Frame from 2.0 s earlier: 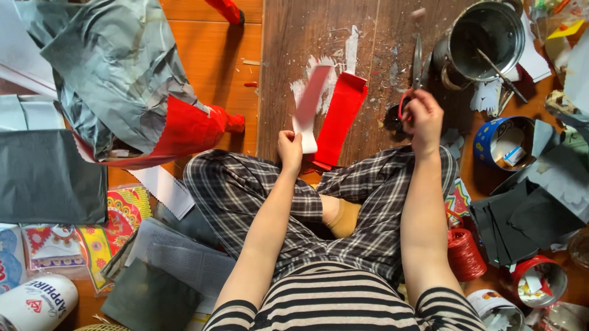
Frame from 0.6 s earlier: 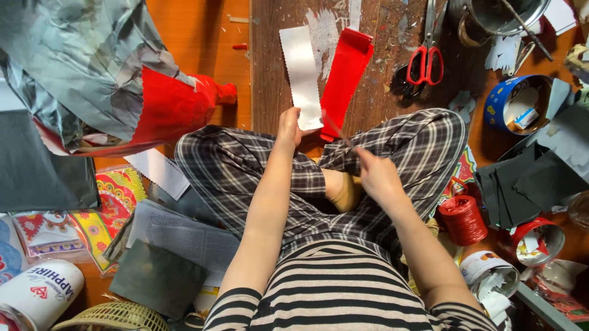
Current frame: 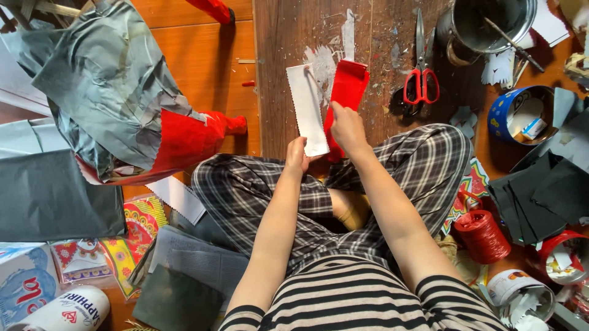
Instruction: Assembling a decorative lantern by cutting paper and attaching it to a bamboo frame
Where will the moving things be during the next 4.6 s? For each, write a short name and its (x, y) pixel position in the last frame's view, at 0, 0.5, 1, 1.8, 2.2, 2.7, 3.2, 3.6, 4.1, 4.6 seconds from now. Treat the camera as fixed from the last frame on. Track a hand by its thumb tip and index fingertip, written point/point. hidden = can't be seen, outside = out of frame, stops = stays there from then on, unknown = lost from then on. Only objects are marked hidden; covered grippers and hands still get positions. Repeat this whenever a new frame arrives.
thin wooden glue stick: (320, 90) (327, 89) (332, 168) (504, 71) stops
red serrated paper strip with white back: (307, 109) (307, 111) (310, 105) (315, 120) (312, 126) (314, 123) (323, 158) (229, 180) (169, 153) (181, 133)
left hand: (306, 135)/(306, 135) (307, 136)/(307, 136) (310, 133)/(312, 133) (315, 139)/(314, 137) (314, 144)/(320, 141) (315, 147)/(306, 133) (312, 172)/(308, 175) (165, 219)/(161, 218) (63, 169)/(109, 172) (100, 127)/(124, 141)
right hand: (335, 117)/(327, 104) (337, 118)/(334, 102) (356, 197)/(347, 179) (339, 166)/(331, 152) (335, 170)/(329, 164) (341, 151)/(342, 148) (325, 160)/(325, 146) (296, 151)/(292, 145) (237, 127)/(242, 144) (217, 120)/(229, 133)

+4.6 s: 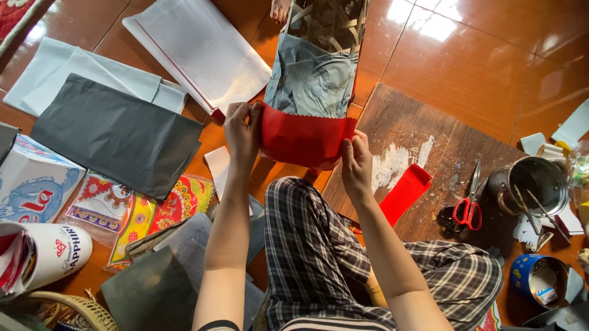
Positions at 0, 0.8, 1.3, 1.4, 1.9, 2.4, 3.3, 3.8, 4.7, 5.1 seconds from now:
thin wooden glue stick: (526, 210) (526, 210) (526, 210) (526, 210) (526, 210) (526, 210) (524, 218) (512, 219) (427, 218) (390, 184)
red serrated paper strip with white back: (306, 134) (301, 132) (298, 134) (300, 131) (294, 147) stops
red serrated paper strip with white back: hidden hidden hidden hidden hidden hidden (395, 225) (393, 218) (361, 189) (359, 187)
stack of red and white paper strips: (401, 197) (401, 197) (401, 197) (401, 197) (384, 210) (393, 211) (398, 232) (389, 223) stops
left hand: (261, 101)/(258, 118) (257, 128)/(258, 107) (264, 131)/(260, 105) (252, 122)/(253, 106) (346, 213)/(351, 208) (359, 220)/(369, 215) (365, 227)/(368, 225) (362, 217)/(365, 217) (358, 213)/(348, 206) (350, 213)/(346, 209)
right hand: (341, 139)/(335, 153) (343, 146)/(352, 116) (328, 144)/(334, 114) (329, 146)/(340, 116) (362, 237)/(367, 227) (370, 237)/(369, 227) (505, 230)/(510, 229) (497, 234)/(503, 234) (421, 226)/(417, 216) (385, 218)/(381, 196)

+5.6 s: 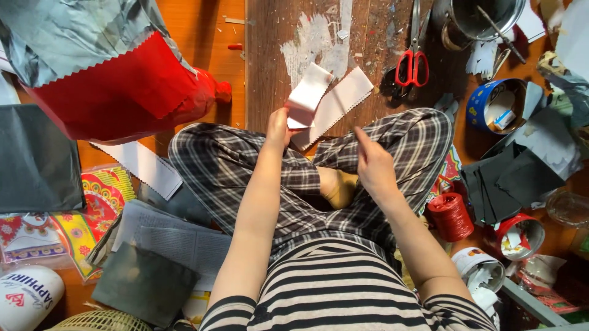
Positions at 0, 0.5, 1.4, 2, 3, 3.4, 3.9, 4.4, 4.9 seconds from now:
thin wooden glue stick: (351, 120) (331, 151) (339, 96) (454, 41) (483, 37) stops
red serrated paper strip with white back: (308, 94) (304, 94) (304, 102) (306, 115) (313, 105) (311, 100) (337, 109) (238, 89) (144, 31)
left hand: (287, 109)/(292, 107) (289, 106)/(291, 107) (288, 121)/(291, 123) (297, 123)/(303, 127) (299, 135)/(299, 139) (298, 130)/(294, 113) (316, 144)/(313, 147) (152, 169)/(137, 165) outside/(24, 84)
right hand: (359, 152)/(352, 131) (345, 182)/(331, 158) (347, 130)/(339, 104) (454, 82)/(445, 66) (318, 152)/(315, 148) (321, 134)/(322, 131) (332, 124)/(330, 105) (294, 61)/(285, 48) (204, 9)/(196, 36)

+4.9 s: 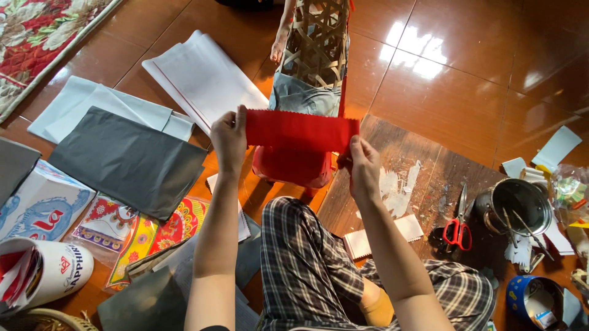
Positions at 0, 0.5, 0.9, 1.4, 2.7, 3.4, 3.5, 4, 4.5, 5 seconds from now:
red serrated paper strip with white back: (300, 131) (302, 136) (297, 141) (295, 137) (313, 150) stops
left hand: (240, 105)/(247, 126) (262, 117)/(261, 131) (260, 123)/(264, 123) (255, 135)/(256, 122) (265, 208)/(267, 202) (371, 234)/(369, 229) (372, 236)/(369, 232) (376, 232)/(371, 226) (385, 236)/(380, 245) (369, 238)/(378, 227)
right hand: (356, 137)/(343, 146) (341, 142)/(334, 156) (332, 144)/(330, 138) (343, 150)/(336, 132) (395, 236)/(399, 226) (376, 256)/(383, 249) (371, 260)/(382, 249) (388, 251)/(387, 248) (375, 261)/(381, 242) (470, 228)/(481, 225)

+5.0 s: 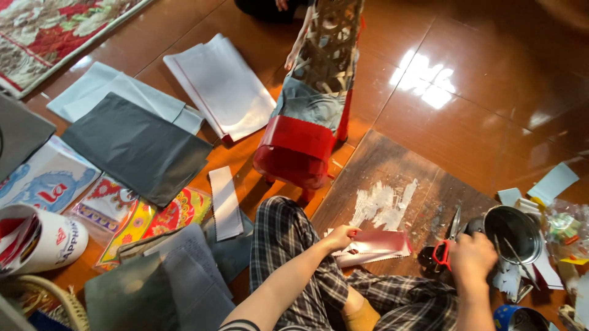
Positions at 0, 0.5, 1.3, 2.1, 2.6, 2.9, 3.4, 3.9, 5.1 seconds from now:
thin wooden glue stick: (499, 253) (497, 254) (479, 236) (360, 246) (366, 281) (371, 219) (368, 210) (398, 221) (506, 249)
red serrated paper strip with white back: (378, 242) (357, 213) (346, 216) (342, 211) (348, 216) (346, 219) (342, 224) (347, 222) (325, 177)
left hand: (351, 241)/(362, 232) (346, 217)/(351, 220) (345, 225)/(342, 222) (339, 231)/(338, 230) (337, 227)/(337, 230) (337, 231)/(336, 233) (335, 232)/(334, 234) (329, 248)/(336, 246) (282, 170)/(277, 173)
right hand: (450, 242)/(461, 241) (495, 261)/(498, 259) (471, 258)/(468, 251) (371, 273)/(366, 259) (377, 307)/(370, 289) (373, 256)/(373, 234) (367, 235)/(361, 226) (393, 236)/(394, 227) (371, 182)/(370, 179)

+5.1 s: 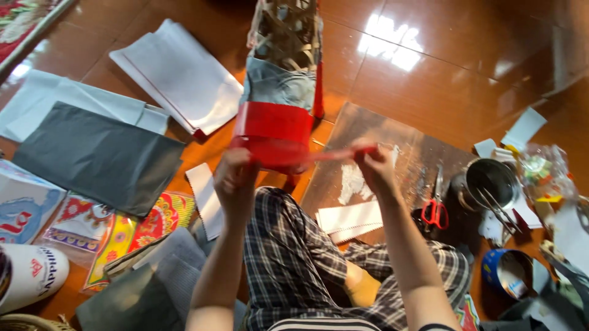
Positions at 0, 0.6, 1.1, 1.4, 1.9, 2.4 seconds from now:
red serrated paper strip with white back: (308, 154) (274, 98) (270, 100) (269, 100) (271, 101) (254, 83)
stack of red and white paper strips: (353, 221) (353, 221) (353, 221) (353, 221) (353, 221) (342, 202)
left hand: (263, 157)/(258, 161) (224, 105)/(231, 83) (230, 110)/(237, 92) (236, 111)/(240, 103) (235, 114)/(241, 112) (268, 183)/(265, 171)
right hand: (355, 150)/(354, 148) (316, 114)/(317, 90) (302, 117)/(303, 94) (303, 120)/(303, 99) (299, 111)/(303, 100) (346, 205)/(358, 193)

